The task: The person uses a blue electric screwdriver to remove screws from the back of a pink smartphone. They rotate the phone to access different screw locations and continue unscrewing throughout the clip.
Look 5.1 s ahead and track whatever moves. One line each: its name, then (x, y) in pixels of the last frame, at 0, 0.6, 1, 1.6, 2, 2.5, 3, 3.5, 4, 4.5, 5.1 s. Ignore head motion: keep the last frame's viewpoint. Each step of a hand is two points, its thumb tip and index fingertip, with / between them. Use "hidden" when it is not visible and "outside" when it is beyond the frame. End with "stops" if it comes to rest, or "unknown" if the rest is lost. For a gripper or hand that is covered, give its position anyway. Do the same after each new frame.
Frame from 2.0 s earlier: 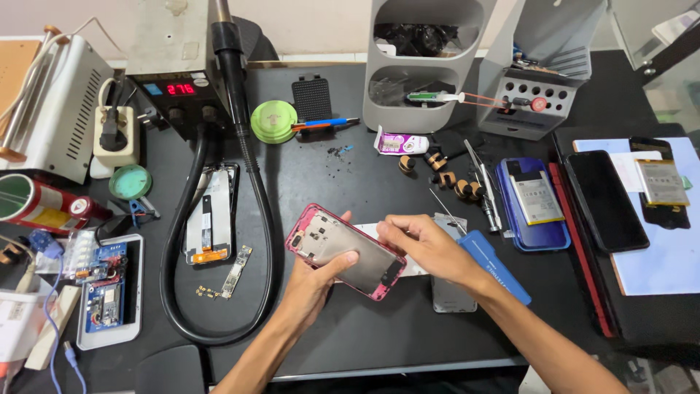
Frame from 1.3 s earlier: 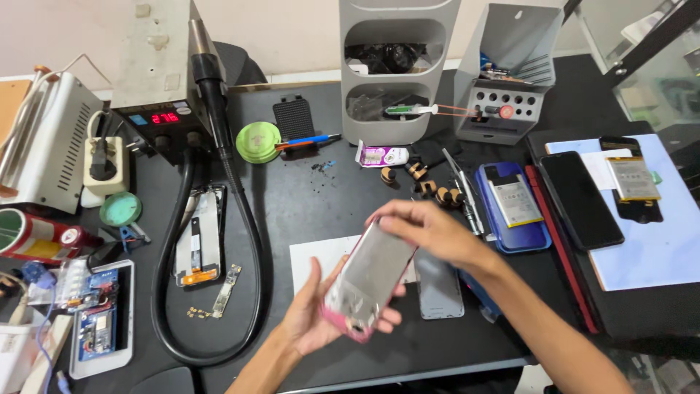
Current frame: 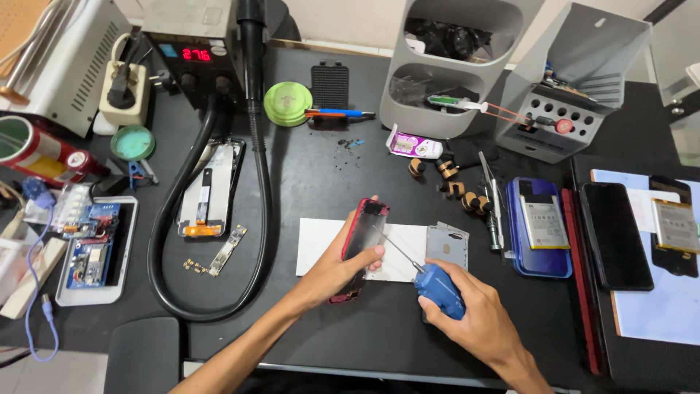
pink smartphone frame: (359, 250) (358, 245) (356, 250) (358, 252) (360, 255) (360, 256) (358, 256) (359, 255) (359, 255) (346, 264) (348, 264)
blue electric screwdriver: (439, 290) (423, 283) (423, 290) (420, 299) (422, 301) (423, 307) (419, 312) (421, 304) (423, 287) (407, 306) (386, 311)
left hand: (383, 252)/(377, 202) (384, 240)/(382, 200) (382, 245)/(377, 204) (382, 249)/(375, 207) (386, 252)/(377, 207) (388, 255)/(376, 207) (387, 253)/(376, 207) (388, 253)/(376, 206) (388, 256)/(377, 206) (364, 243)/(365, 213) (372, 245)/(369, 211)
right hand: (423, 302)/(431, 262) (406, 294)/(419, 262) (405, 302)/(418, 269) (403, 310)/(415, 274) (405, 313)/(417, 277) (405, 319)/(418, 283) (400, 323)/(412, 287) (402, 315)/(414, 282) (403, 295)/(415, 266) (389, 301)/(392, 284) (373, 299)/(373, 291)

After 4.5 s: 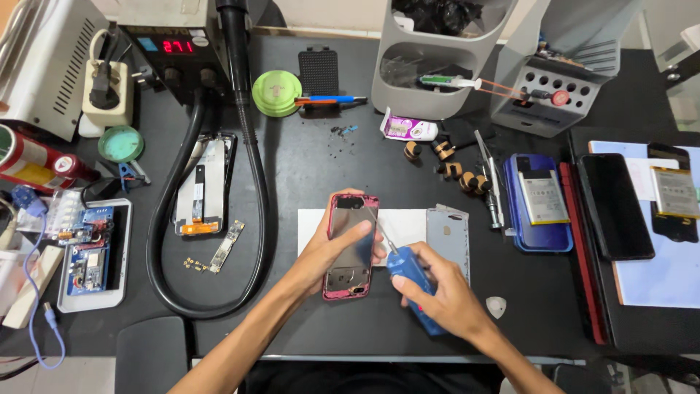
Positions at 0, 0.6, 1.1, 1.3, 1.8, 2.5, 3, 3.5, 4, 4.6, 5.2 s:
blue electric screwdriver: (413, 285) (395, 291) (395, 290) (394, 290) (397, 289) (400, 291) (399, 295) (405, 297) (409, 311) (400, 303) (398, 288)
right hand: (395, 281)/(396, 264) (379, 280)/(377, 272) (378, 279)/(377, 271) (378, 279)/(376, 271) (378, 278)/(377, 270) (380, 282)/(380, 275) (378, 286)/(382, 279) (382, 288)/(384, 278) (382, 302)/(391, 294) (378, 294)/(382, 281) (376, 282)/(383, 271)

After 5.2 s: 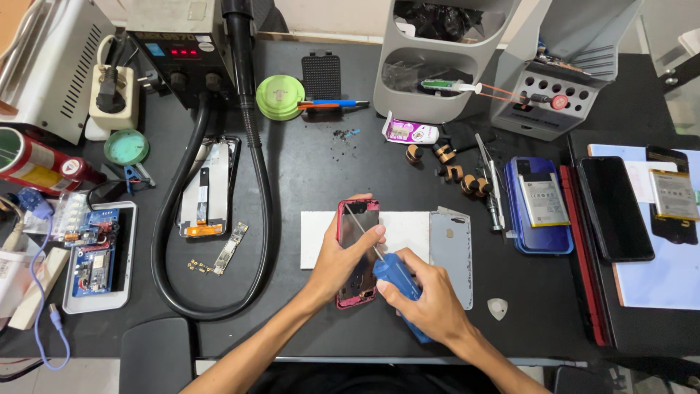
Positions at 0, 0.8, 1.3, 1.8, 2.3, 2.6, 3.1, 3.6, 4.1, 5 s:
blue electric screwdriver: (401, 291) (402, 290) (403, 292) (434, 267) (428, 266) (423, 271) (433, 270) stops
left hand: (382, 231)/(372, 198) (381, 232)/(370, 198) (381, 231)/(373, 200) (382, 237)/(393, 220) (380, 233)/(394, 223) (380, 234)/(393, 222) (387, 237)/(392, 220) (390, 240)/(392, 219) (392, 240)/(390, 221) (400, 253)/(396, 221)
right hand: (379, 285)/(386, 274) (380, 282)/(385, 270) (381, 286)/(385, 272) (418, 279)/(429, 243) (413, 281)/(421, 247) (410, 286)/(418, 252) (417, 283)/(426, 248) (415, 287)/(426, 255) (416, 289)/(426, 261) (421, 287)/(429, 259)

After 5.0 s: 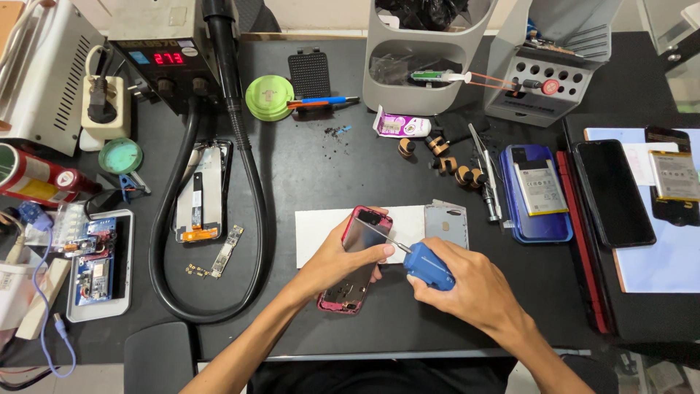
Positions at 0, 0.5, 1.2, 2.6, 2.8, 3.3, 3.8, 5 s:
pink smartphone frame: (355, 260) (355, 259) (366, 242) (383, 244) (383, 244) (383, 244) (383, 244) (377, 243)
blue electric screwdriver: (429, 266) (439, 262) (468, 260) (452, 279) (450, 278) (451, 278) (463, 279) (468, 277)
left hand: (391, 249)/(388, 217) (382, 244)/(382, 222) (388, 232)/(368, 206) (395, 187)/(396, 188) (390, 183)/(391, 184) (381, 174)/(382, 173) (327, 133)/(324, 154) (380, 231)/(365, 205)
right hand: (415, 282)/(422, 253) (424, 275)/(432, 246) (458, 245)/(444, 235) (441, 257)/(417, 256) (440, 256)/(414, 256) (444, 254)/(415, 260) (457, 248)/(424, 255) (460, 249)/(430, 251)

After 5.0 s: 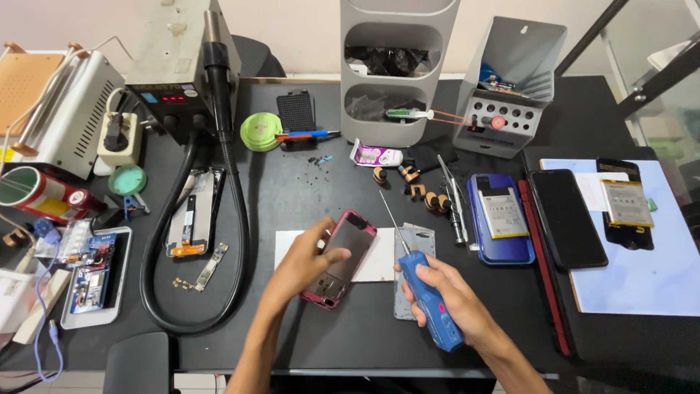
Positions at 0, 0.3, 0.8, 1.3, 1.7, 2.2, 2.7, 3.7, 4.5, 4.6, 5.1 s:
pink smartphone frame: (339, 259) (331, 242) (334, 251) (335, 253) (334, 254) (331, 249) (330, 249) (336, 252) (347, 257) (346, 257) (340, 263)
blue electric screwdriver: (429, 295) (424, 298) (415, 283) (403, 288) (399, 290) (380, 335) (380, 332) (381, 322) (384, 303) (387, 299) (412, 297)
left hand: (352, 252)/(340, 229) (319, 223)/(334, 206) (325, 230)/(357, 245) (328, 236)/(356, 235) (325, 238)/(354, 226) (308, 235)/(359, 236) (305, 233)/(357, 234) (312, 233)/(362, 237) (317, 238)/(361, 235) (313, 231)/(370, 242) (328, 241)/(334, 227)
right hand: (420, 268)/(396, 271) (411, 277)/(393, 275) (397, 297)/(408, 263) (386, 301)/(396, 271) (381, 305)/(391, 274) (355, 337)/(368, 327) (354, 330)/(369, 327) (355, 318)/(367, 308) (359, 296)/(370, 288) (364, 291)/(371, 284) (400, 274)/(391, 274)

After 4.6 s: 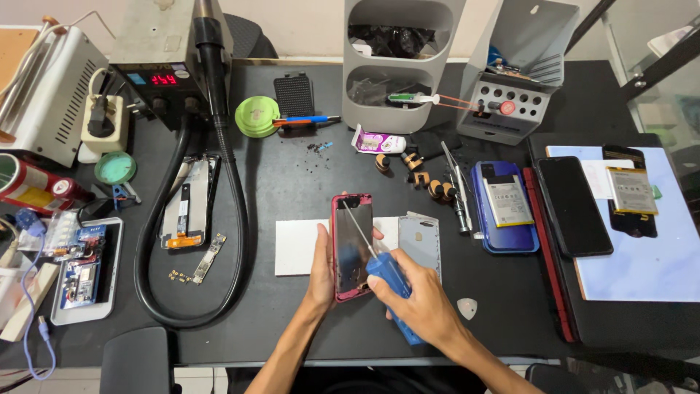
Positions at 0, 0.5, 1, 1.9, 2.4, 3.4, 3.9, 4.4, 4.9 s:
pink smartphone frame: (353, 247) (344, 253) stops
blue electric screwdriver: (394, 290) (418, 287) (417, 289) (414, 294) (412, 294) (419, 299) stops
left hand: (318, 221)/(376, 231) (331, 231)/(337, 217) (352, 243)/(318, 212) (356, 231)/(351, 224) (358, 205)/(362, 208) (331, 167)/(331, 186) (359, 206)/(357, 209) (349, 212)/(349, 212) (345, 218)/(347, 215)
right hand: (371, 282)/(377, 274) (406, 264)/(396, 264) (403, 267)/(394, 268) (397, 274)/(391, 276) (395, 274)/(388, 277) (403, 270)/(386, 275) (403, 269)/(387, 275) (399, 276)/(383, 281) (405, 275)/(384, 285)

